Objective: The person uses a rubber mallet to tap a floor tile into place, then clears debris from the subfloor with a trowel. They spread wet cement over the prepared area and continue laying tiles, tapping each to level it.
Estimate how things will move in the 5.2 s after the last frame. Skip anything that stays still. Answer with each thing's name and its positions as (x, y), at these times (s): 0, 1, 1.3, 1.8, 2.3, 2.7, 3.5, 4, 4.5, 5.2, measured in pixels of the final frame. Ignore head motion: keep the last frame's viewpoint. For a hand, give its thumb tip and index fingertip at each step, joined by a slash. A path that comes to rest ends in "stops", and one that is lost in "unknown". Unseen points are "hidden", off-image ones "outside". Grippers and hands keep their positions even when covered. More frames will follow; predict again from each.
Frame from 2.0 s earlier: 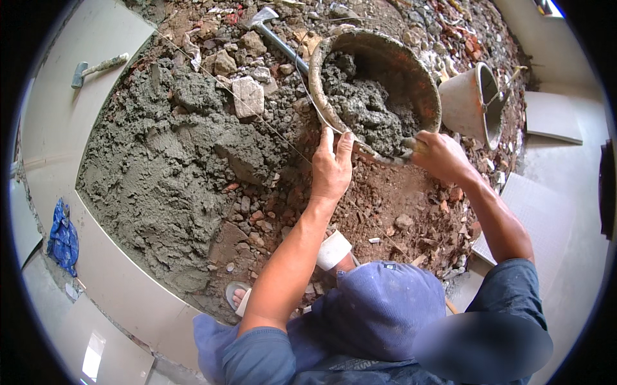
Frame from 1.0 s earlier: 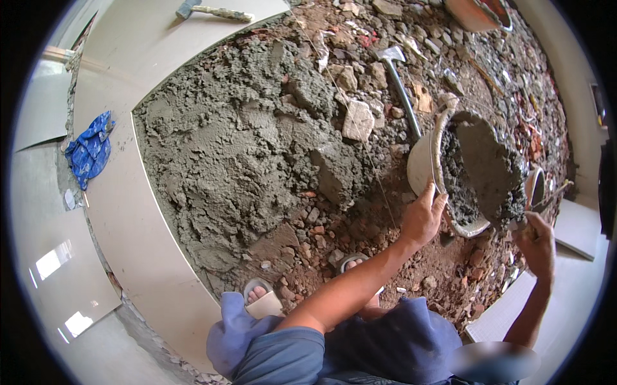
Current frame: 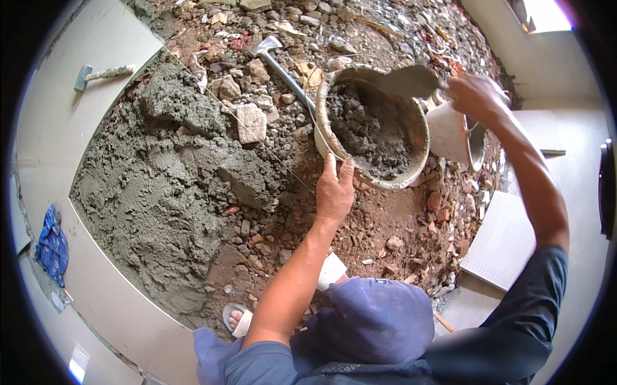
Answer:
steel trowel with wooden handle: (416, 83) (378, 153) (381, 157) (411, 145) (271, 242) (283, 182) (194, 118) (212, 99) (218, 92) (158, 142)
left hand: (350, 158)/(329, 148) (348, 157)/(333, 145) (349, 158)/(331, 149) (352, 165)/(332, 155) (321, 261)/(316, 260) (225, 320)/(220, 308) (170, 317)/(155, 312) (175, 312)/(156, 312) stops
right hand: (455, 100)/(451, 91) (393, 167)/(399, 164) (402, 174)/(407, 172) (442, 178)/(440, 171) (307, 249)/(310, 248) (309, 193)/(322, 185) (217, 126)/(238, 121) (245, 102)/(251, 101) (244, 99)/(249, 97) (179, 149)/(188, 147)

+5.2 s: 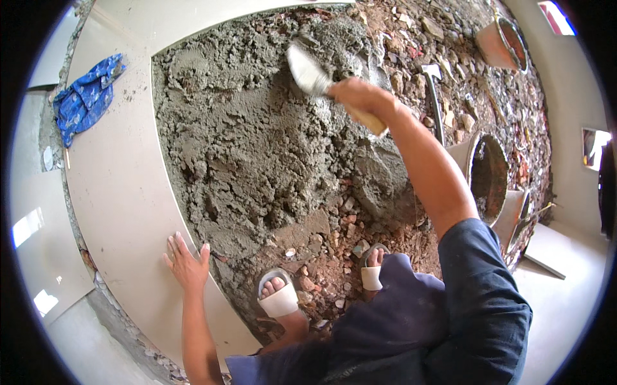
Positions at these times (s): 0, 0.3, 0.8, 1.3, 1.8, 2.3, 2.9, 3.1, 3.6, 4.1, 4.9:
steel trowel with wooden handle: (313, 76) (378, 85) (396, 177) (448, 196) (477, 198) (470, 211) (470, 209) (487, 205) (456, 94) (393, 56) (313, 41)
left hand: (204, 248)/(175, 235) (204, 248)/(174, 234) (204, 244)/(173, 231) (192, 238)/(165, 225) (339, 148)/(325, 116) (454, 180)/(440, 180) (460, 183)/(445, 175) (449, 181)/(436, 152) (149, 177)/(130, 184) (152, 167)/(132, 169) unknown
right hand: (335, 97)/(338, 102) (406, 106)/(404, 103) (414, 200)/(423, 201) (465, 234)/(467, 239) (489, 219)/(493, 216) (479, 226)/(482, 228) (482, 221)/(484, 224) (498, 235)/(497, 238) (493, 118)/(500, 123) (410, 68)/(418, 86) (319, 73)/(320, 67)

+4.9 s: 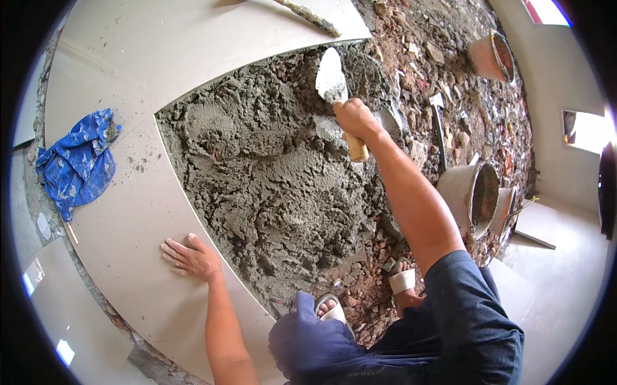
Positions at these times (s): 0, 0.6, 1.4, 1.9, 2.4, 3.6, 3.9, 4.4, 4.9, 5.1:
steel trowel with wooden handle: (334, 84) (380, 83) (373, 73) (304, 99) (382, 94) (306, 132) (381, 136) (410, 167) (487, 214) (494, 184)
right hand: (343, 118)/(343, 112) (389, 107)/(395, 112) (381, 88)/(383, 101) (329, 127)/(325, 121) (393, 114)/(394, 126) (338, 160)/(341, 151) (391, 171)/(401, 169) (420, 195)/(426, 192) (492, 245)/(495, 245) (504, 201)/(504, 201)

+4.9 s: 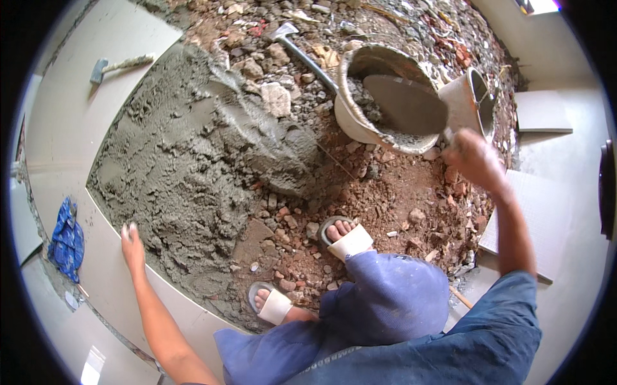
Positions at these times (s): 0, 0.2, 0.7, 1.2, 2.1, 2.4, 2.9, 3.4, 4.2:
steel trowel with wooden handle: (415, 110) (411, 68) (428, 91) (395, 132) (389, 131) (261, 189) (269, 113) (307, 121) (273, 166)
large cement-caked mortar bucket: (386, 99) (386, 99) (393, 105) (393, 114) (377, 110) stops
left hand: (132, 224)/(123, 222) (215, 110)/(204, 106) (354, 65)/(340, 82) (383, 113)/(375, 114) (144, 142)/(139, 147) (121, 282)/(116, 282) (165, 286)/(151, 290) (166, 285)/(153, 289) unknown
right hand: (452, 150)/(457, 149) (442, 83)/(444, 83) (450, 108)/(452, 106) (410, 145)/(415, 142) (430, 174)/(438, 168) (300, 198)/(311, 196) (290, 129)/(306, 132) (332, 143)/(333, 142) (304, 172)/(308, 164)

